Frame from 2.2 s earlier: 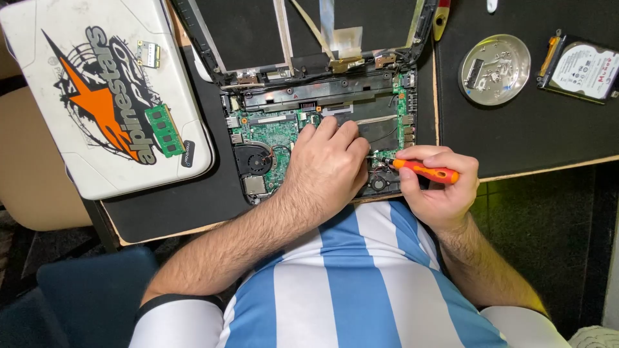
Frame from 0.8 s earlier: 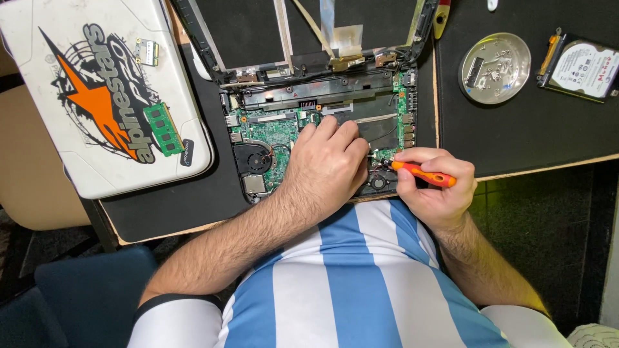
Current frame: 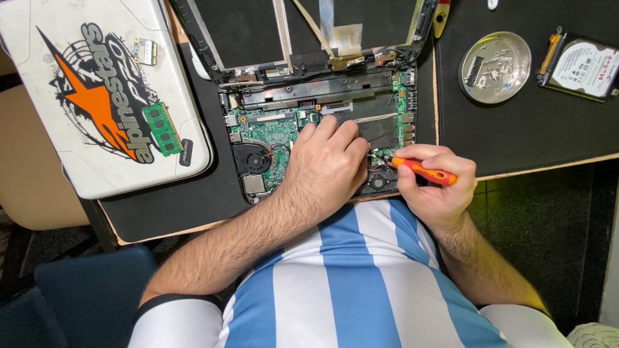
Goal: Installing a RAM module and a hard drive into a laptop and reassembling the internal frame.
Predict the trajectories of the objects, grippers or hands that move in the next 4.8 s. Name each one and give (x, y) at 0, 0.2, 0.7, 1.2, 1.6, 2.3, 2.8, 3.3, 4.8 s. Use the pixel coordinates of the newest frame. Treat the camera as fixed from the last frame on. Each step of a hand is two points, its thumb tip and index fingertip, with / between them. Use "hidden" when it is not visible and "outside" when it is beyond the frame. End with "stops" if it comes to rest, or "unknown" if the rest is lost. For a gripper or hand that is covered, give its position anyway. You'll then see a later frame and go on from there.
orange and red screwdriver: (422, 170) (424, 172) (419, 173) (419, 172) (419, 172) (420, 177) (418, 177) (457, 163) (431, 133)
left hand: (361, 157)/(355, 154) (360, 157)/(355, 155) (361, 159)/(360, 155) (363, 160)/(363, 156) (366, 158)/(368, 156) (361, 159)/(366, 154) (361, 156)/(368, 153) (290, 162)/(294, 159) (262, 208)/(245, 207)
right hand: (395, 162)/(423, 166) (397, 165)/(426, 166) (393, 164)/(420, 169) (392, 165)/(420, 168) (393, 164)/(420, 169) (393, 168)/(425, 172) (389, 166)/(420, 173) (434, 152)/(464, 163) (397, 193)/(414, 172)

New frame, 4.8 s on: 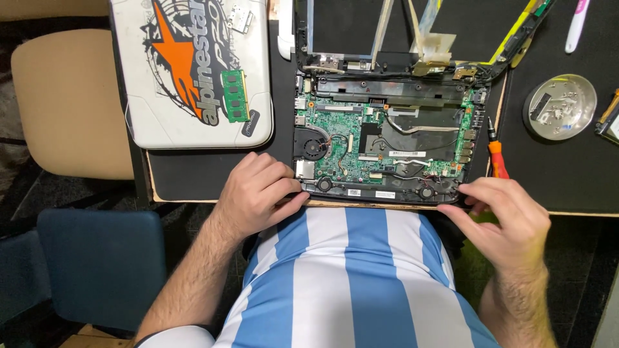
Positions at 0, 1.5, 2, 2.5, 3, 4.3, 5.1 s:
green RAM module: (234, 96) (234, 96) (239, 92) (324, 153) (335, 142) (343, 116) (344, 115)
left hand: (310, 192)/(294, 187) (299, 128)/(284, 133) (249, 111)/(229, 69) (328, 152)/(319, 130) (328, 152)/(312, 128) (321, 123)/(326, 120) (323, 121)/(329, 110)
right hand: (440, 207)/(464, 189) (446, 180)/(453, 185) (408, 182)/(417, 184) (370, 189)/(384, 165) (357, 149)/(352, 154) (363, 123)/(364, 133) (362, 122)/(360, 127)

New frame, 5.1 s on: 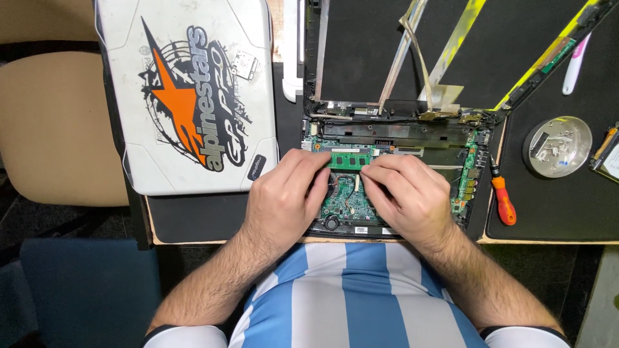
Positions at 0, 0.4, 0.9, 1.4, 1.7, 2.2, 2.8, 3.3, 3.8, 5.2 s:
small Wi-Fi card with white label: (245, 66) (245, 66) (245, 66) (245, 66) (245, 66) (245, 66) (245, 66) (311, 140) (373, 209) (410, 194)
left hand: (327, 167)/(332, 157) (333, 167)/(330, 149) (333, 166)/(328, 148) (331, 171)/(329, 147) (326, 170)/(327, 147) (328, 168)/(326, 147) (248, 84)/(235, 52) (252, 101)/(252, 108) (376, 221)/(370, 202) (380, 182)/(369, 180)
right hand: (365, 167)/(364, 172) (369, 167)/(365, 168) (368, 167)/(365, 170) (366, 166)/(363, 168) (366, 172)/(360, 174) (362, 177)/(359, 173) (370, 230)/(376, 223) (413, 224)/(418, 222) (384, 220)/(385, 219) (416, 201)/(416, 198)

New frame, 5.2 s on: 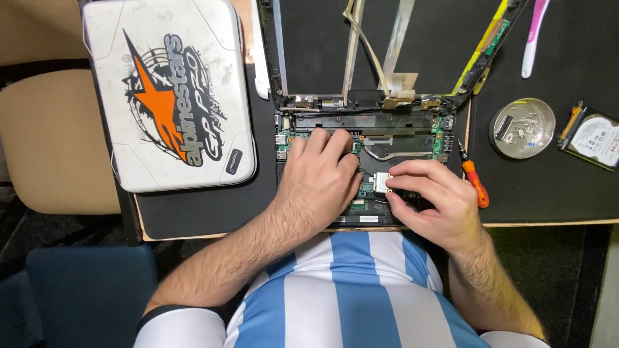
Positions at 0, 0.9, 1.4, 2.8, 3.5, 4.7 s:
small Wi-Fi card with white label: (383, 182) (363, 175) (359, 174) (356, 173) (355, 172) hidden
left hand: (356, 173)/(345, 170) (344, 145)/(340, 143) (335, 181)/(331, 184) (340, 185)/(344, 158) (341, 185)/(345, 157) (357, 205)/(354, 180)
right hand: (387, 187)/(386, 183) (370, 180)/(369, 181) (365, 176)/(370, 182) (361, 174)/(372, 183) (364, 168)/(364, 175) (371, 187)/(368, 189)

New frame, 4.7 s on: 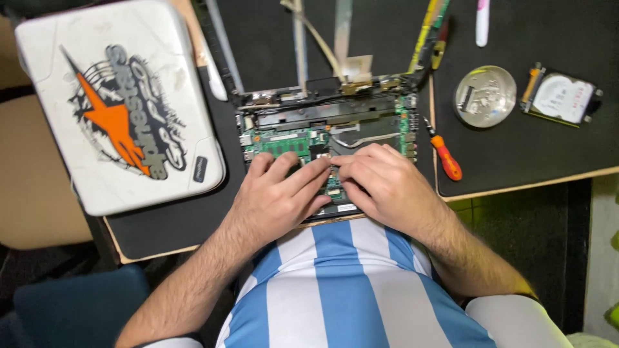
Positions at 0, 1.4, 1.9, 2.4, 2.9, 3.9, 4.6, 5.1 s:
orange and red screwdriver: (441, 149) (498, 143) (482, 148) (524, 137) (490, 136) (465, 136) (573, 119) (544, 116)
left hand: (330, 195)/(325, 171) (334, 201)/(329, 167) (335, 199)/(332, 168) (335, 195)/(333, 167) (333, 194)/(332, 168) (330, 173)/(327, 160) (321, 179)/(326, 162) (321, 179)/(326, 162)
right hand: (342, 175)/(339, 178) (466, 129)/(491, 146) (446, 135)/(471, 151) (528, 130)/(519, 129) (468, 121)/(485, 132) (437, 136)/(460, 126) (547, 112)/(556, 114) (513, 105)/(548, 102)

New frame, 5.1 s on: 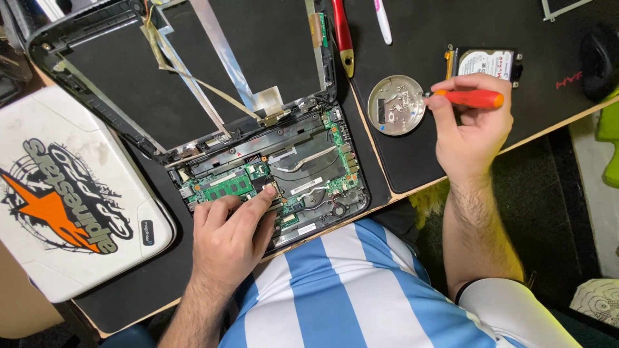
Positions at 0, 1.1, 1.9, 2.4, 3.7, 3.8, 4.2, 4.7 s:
orange and red screwdriver: (458, 98) (451, 105) (447, 103) (436, 100) (479, 105) (479, 106) (464, 118) (468, 119)
right hand: (432, 91)/(460, 82) (433, 100)/(454, 94) (427, 94)/(449, 91) (419, 95)/(439, 93) (464, 95)/(468, 93) (467, 97)/(470, 96) (450, 110)/(450, 106) (451, 126)/(437, 128)

